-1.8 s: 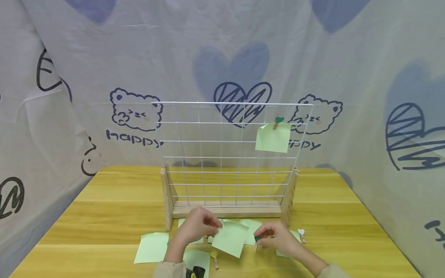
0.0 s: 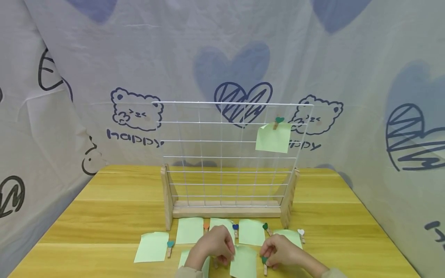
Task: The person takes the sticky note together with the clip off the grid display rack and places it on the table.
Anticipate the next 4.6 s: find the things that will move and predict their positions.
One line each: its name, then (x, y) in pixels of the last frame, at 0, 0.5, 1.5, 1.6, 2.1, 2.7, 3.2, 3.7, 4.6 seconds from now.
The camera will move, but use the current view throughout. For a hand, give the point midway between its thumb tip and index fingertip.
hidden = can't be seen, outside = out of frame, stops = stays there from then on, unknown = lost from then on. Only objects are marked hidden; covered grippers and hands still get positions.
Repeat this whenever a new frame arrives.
left hand: (231, 251) (229, 246) (236, 226) (237, 224) (241, 212) (245, 196) (248, 180) (249, 165) (252, 142)
right hand: (261, 254) (260, 251) (262, 221) (262, 218) (266, 201) (271, 183) (277, 165) (280, 145) (278, 120)

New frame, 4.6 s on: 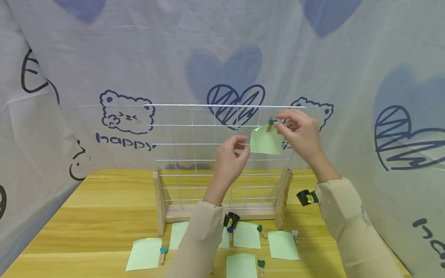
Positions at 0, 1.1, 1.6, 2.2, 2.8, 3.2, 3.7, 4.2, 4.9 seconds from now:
light green sticky note: (266, 141) (267, 140) (267, 141) (267, 141) (267, 141) (269, 141) (269, 144) (268, 150) (265, 163)
teal heart clip: (270, 124) (271, 123) (271, 124) (271, 124) (272, 125) (282, 120) (293, 114) (293, 123) (294, 141)
left hand: (245, 144) (253, 142) (253, 141) (254, 142) (254, 142) (254, 143) (253, 145) (252, 151) (249, 164)
right hand: (271, 122) (264, 122) (265, 122) (267, 123) (270, 122) (279, 115) (290, 112) (290, 123) (291, 140)

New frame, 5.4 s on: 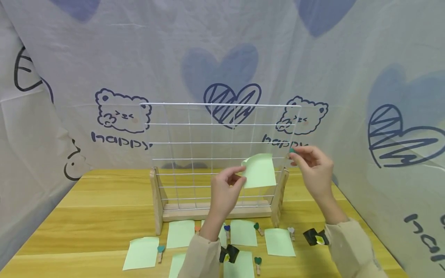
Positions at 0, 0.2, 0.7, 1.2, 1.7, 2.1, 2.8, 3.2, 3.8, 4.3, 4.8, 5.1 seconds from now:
light green sticky note: (259, 171) (259, 174) (258, 184) (260, 194) (263, 205) (269, 216) (274, 233) (276, 240) (276, 254) (276, 264) (281, 269) (282, 271)
teal heart clip: (290, 153) (290, 157) (289, 169) (290, 181) (292, 194) (293, 204) (297, 227) (296, 233) (299, 246) (304, 253) (303, 264) (302, 265)
left hand: (244, 171) (243, 175) (243, 183) (244, 192) (248, 202) (253, 210) (259, 227) (261, 232) (263, 245) (265, 254) (268, 261) (269, 265)
right hand: (287, 152) (287, 156) (287, 167) (287, 178) (290, 192) (288, 201) (293, 221) (292, 227) (294, 238) (297, 244) (297, 253) (295, 255)

